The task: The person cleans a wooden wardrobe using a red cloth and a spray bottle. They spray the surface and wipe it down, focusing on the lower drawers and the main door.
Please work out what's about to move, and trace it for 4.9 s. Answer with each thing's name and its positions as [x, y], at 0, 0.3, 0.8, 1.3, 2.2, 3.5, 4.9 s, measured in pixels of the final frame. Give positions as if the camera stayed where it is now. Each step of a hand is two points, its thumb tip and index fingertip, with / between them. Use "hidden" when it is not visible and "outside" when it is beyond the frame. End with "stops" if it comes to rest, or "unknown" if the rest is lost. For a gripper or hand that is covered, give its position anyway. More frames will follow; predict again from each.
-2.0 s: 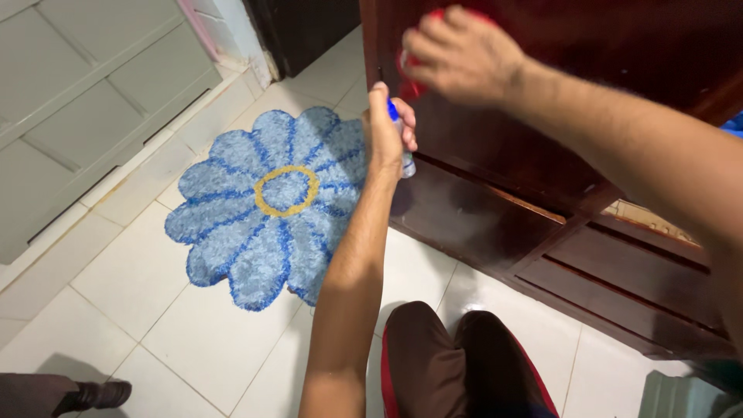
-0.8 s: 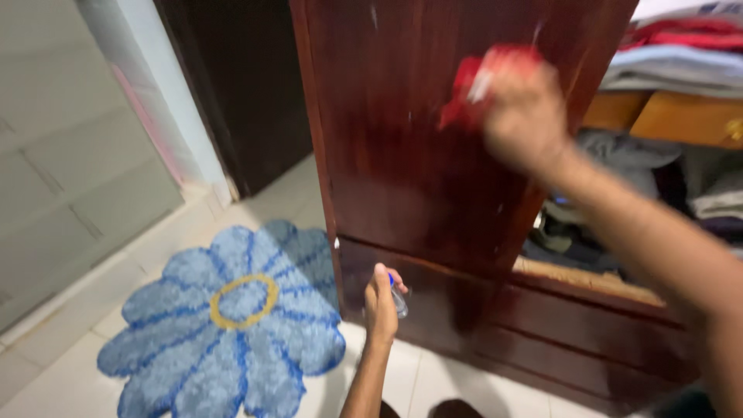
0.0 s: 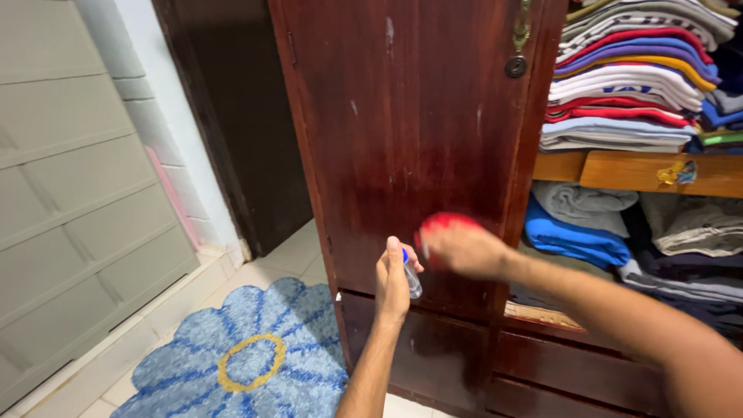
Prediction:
red cloth: [447, 232] [442, 142] [388, 136] [372, 216] [487, 222] [386, 320] [427, 391]
small clear spray bottle with blue cap: [411, 276] [392, 282] [382, 290] [360, 314] [412, 349] outside outside
left hand: [389, 241]/[412, 260] [372, 248]/[394, 268] [361, 255]/[384, 275] [341, 280]/[363, 297] [395, 310]/[416, 334] outside outside
right hand: [448, 257]/[424, 242] [455, 156]/[432, 140] [393, 137]/[380, 137] [363, 235]/[344, 214] [478, 237]/[460, 223] [375, 336]/[366, 327] [421, 410]/[418, 405]

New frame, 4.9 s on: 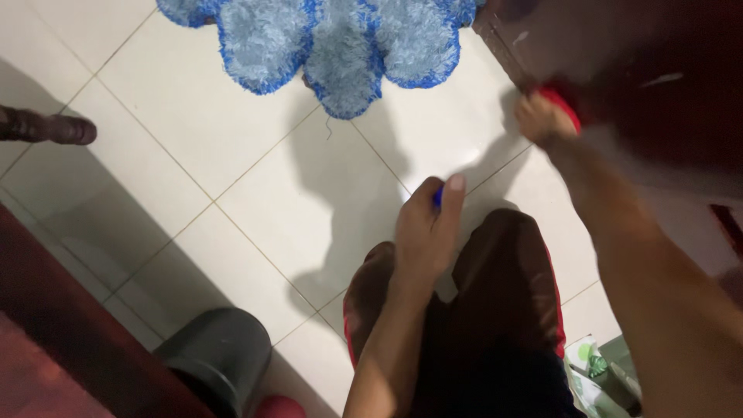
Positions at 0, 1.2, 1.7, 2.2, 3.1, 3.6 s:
red cloth: [560, 108] [670, 305] outside outside hidden hidden
small clear spray bottle with blue cap: [440, 204] [435, 193] [460, 177] [468, 183] [532, 215] hidden
left hand: [458, 177]/[455, 203] [462, 173]/[445, 197] [494, 167]/[460, 165] [495, 174]/[470, 186] [555, 221]/[524, 227] [491, 312]/[494, 330]
right hand: [533, 123]/[533, 114] [640, 310]/[634, 291] [721, 285]/[717, 261] unknown

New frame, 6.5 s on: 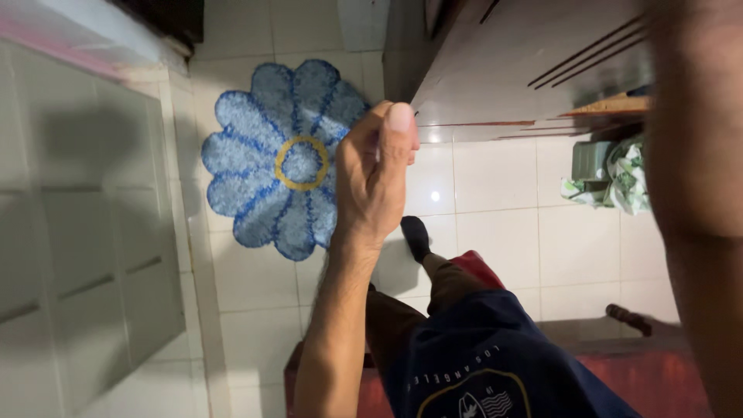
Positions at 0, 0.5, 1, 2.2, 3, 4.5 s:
red cloth: hidden hidden [480, 68] hidden [424, 53] [426, 64]
left hand: [399, 113]/[408, 155] [240, 169]/[281, 202] [284, 77]/[298, 117] [292, 9]/[297, 52] outside/[259, 26] [269, 17]/[265, 57]

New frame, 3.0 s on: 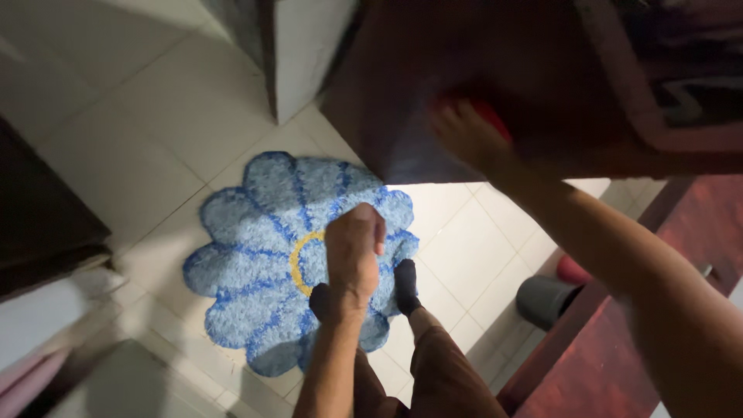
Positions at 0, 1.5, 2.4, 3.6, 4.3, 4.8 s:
red cloth: [484, 117] [457, 115] [436, 91] hidden hidden hidden
left hand: [358, 212]/[378, 244] [367, 220]/[380, 260] [367, 228]/[382, 262] [337, 207]/[350, 249] [374, 199]/[386, 234] [353, 179]/[364, 213]
right hand: [447, 138]/[440, 120] [419, 137]/[417, 124] [403, 111]/[405, 106] [425, 151]/[425, 143] [417, 159]/[414, 149] [398, 133]/[400, 127]

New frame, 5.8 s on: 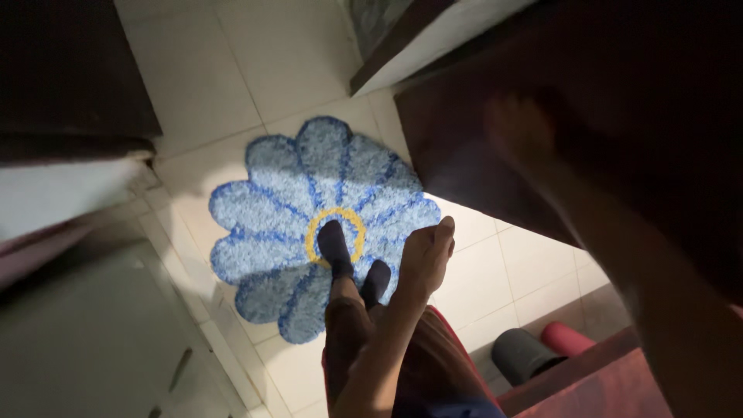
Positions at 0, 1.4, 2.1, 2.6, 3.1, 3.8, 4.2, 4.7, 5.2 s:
red cloth: hidden [636, 192] [523, 182] [517, 228] [522, 210] [530, 182] [568, 250] [564, 191] [561, 168]
small clear spray bottle with blue cap: hidden hidden [493, 259] [534, 183] [509, 142] [540, 71] [532, 53] [527, 56] [532, 34]
left hand: [449, 218]/[443, 260] [491, 301]/[472, 336] [512, 213]/[490, 261] [584, 133]/[533, 182] [565, 100]/[518, 140] [597, 20]/[538, 78] outside/[531, 65] [585, 2]/[534, 59] outside/[543, 32]
right hand: [495, 118]/[500, 117] [579, 197]/[581, 178] [522, 208]/[528, 184] [535, 241]/[536, 230] unknown

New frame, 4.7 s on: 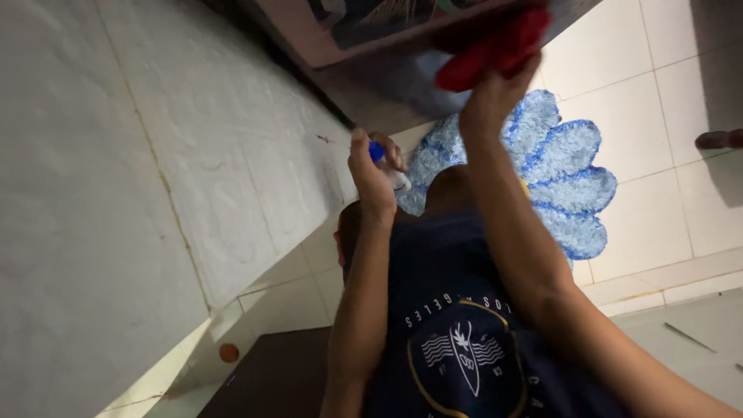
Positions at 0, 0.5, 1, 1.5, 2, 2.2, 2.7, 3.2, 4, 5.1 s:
red cloth: [492, 52] [468, 58] [406, 81] [415, 81] [471, 49] [511, 45] [484, 65] [494, 62] outside outside
small clear spray bottle with blue cap: [388, 165] [374, 164] [372, 158] [381, 156] [391, 134] [387, 137] [380, 146] [406, 145] [602, 94] outside
left hand: [354, 130]/[388, 152] [336, 126]/[371, 151] [344, 115]/[372, 147] [356, 113]/[379, 146] [366, 87]/[385, 117] [362, 90]/[382, 121] [356, 97]/[377, 133] [390, 94]/[404, 132] [603, 27]/[592, 87] outside
right hand: [488, 60]/[527, 32] [475, 76]/[505, 48] [417, 107]/[443, 73] [421, 93]/[453, 70] [473, 62]/[516, 45] [539, 38]/[551, 38] [480, 62]/[505, 62] [500, 52]/[525, 51] [572, 26]/outside outside

